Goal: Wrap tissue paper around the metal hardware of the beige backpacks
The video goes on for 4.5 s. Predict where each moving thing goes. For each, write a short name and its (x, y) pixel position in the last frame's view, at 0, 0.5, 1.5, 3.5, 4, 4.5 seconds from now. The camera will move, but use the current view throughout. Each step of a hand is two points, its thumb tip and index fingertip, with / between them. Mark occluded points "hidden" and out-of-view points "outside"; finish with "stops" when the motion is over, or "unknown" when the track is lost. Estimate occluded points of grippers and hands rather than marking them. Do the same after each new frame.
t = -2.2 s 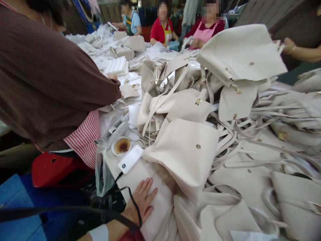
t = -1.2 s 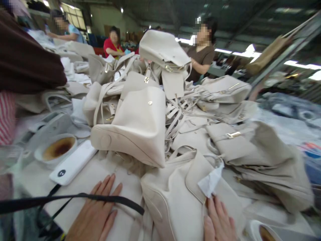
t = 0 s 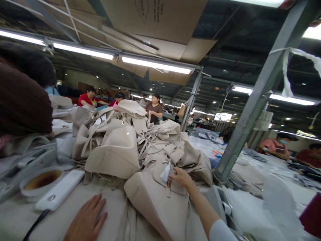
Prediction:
beige backpack with buckled straps: (158, 201) (159, 197) (157, 197) (163, 188) (160, 198) (161, 196)
left hand: (105, 213)/(106, 200) (105, 213)/(106, 200) (108, 200)/(112, 191) unknown
right hand: (169, 176)/(171, 169) (169, 172)/(171, 170) (163, 233)/outside (191, 154)/(186, 153) unknown

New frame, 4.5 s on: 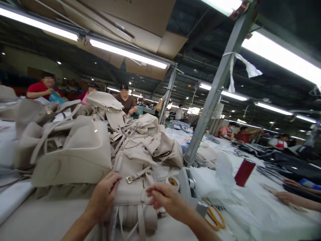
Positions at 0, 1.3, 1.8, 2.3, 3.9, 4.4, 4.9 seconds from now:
beige backpack with buckled straps: (134, 189) (134, 169) (135, 175) (136, 183) (128, 186) (130, 188) (130, 189)
right hand: (148, 194)/(146, 195) (148, 153)/(147, 156) unknown

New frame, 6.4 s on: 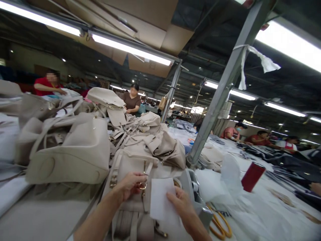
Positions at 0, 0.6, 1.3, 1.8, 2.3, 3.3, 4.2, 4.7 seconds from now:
beige backpack with buckled straps: (133, 193) (131, 187) (129, 185) (129, 185) (129, 187) (128, 184) (128, 186) (128, 183)
small white tissue paper sheet: (162, 199) (151, 180) (149, 183) (147, 185) (144, 184) (145, 181) (142, 185) (142, 187)
left hand: (151, 177)/(146, 180) (148, 179)/(146, 184) (152, 175)/(150, 176) (153, 179)/(151, 180) (148, 191)/(151, 182) (151, 173)/(148, 177) (149, 176)/(148, 178) (146, 176)/(144, 178)
right hand: (166, 193)/(164, 193) (151, 174)/(149, 174) (155, 176)/(150, 177) (151, 177)/(148, 178) (149, 175)/(146, 176) (145, 180)/(151, 173) (147, 178)/(150, 175) (148, 173)/(147, 180)

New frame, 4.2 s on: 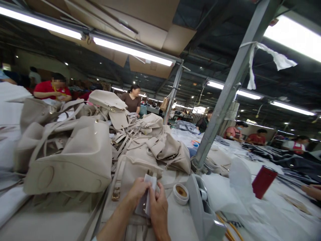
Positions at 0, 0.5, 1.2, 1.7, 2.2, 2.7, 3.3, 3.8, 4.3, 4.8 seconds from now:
beige backpack with buckled straps: (131, 195) (132, 192) (132, 189) (131, 191) (131, 200) (130, 201) (130, 201) (132, 198) (131, 197) (132, 186)
small white tissue paper sheet: (147, 194) (147, 196) (149, 183) (142, 197) (144, 195) (144, 195) (145, 195) (146, 193) (144, 195) (145, 192)
piece of clear tape: hidden hidden hidden hidden hidden (214, 207) (163, 201) (151, 183) (152, 185) hidden
left hand: (154, 185)/(153, 187) (150, 184)/(149, 186) (145, 191)/(151, 181) (151, 182)/(148, 190) (152, 185)/(148, 189) (152, 185)/(148, 189) (151, 184)/(148, 189) (151, 183)/(149, 188) (150, 181)/(150, 187) (149, 177)/(148, 189)
right hand: (152, 187)/(155, 183) (152, 180)/(151, 188) (152, 178)/(149, 188) (151, 179)/(152, 189) (213, 193)/(214, 203) (215, 207)/(218, 214) (166, 200)/(167, 208) (153, 183)/(154, 189) (152, 184)/(155, 191) (148, 185)/(153, 194)

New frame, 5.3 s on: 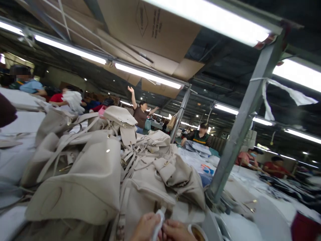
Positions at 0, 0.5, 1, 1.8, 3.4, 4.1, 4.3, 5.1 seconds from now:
beige backpack with buckled straps: (143, 214) (141, 235) (140, 235) (140, 234) (144, 238) (145, 237) (145, 238) outside
small white tissue paper sheet: (158, 224) (154, 239) (157, 239) (159, 238) outside outside outside outside
left hand: (165, 211)/(158, 224) (162, 209)/(158, 220) (162, 208)/(159, 216) (163, 213)/(162, 213) (159, 219)/(156, 223) (163, 219)/(164, 227) (163, 219)/(164, 227) unknown

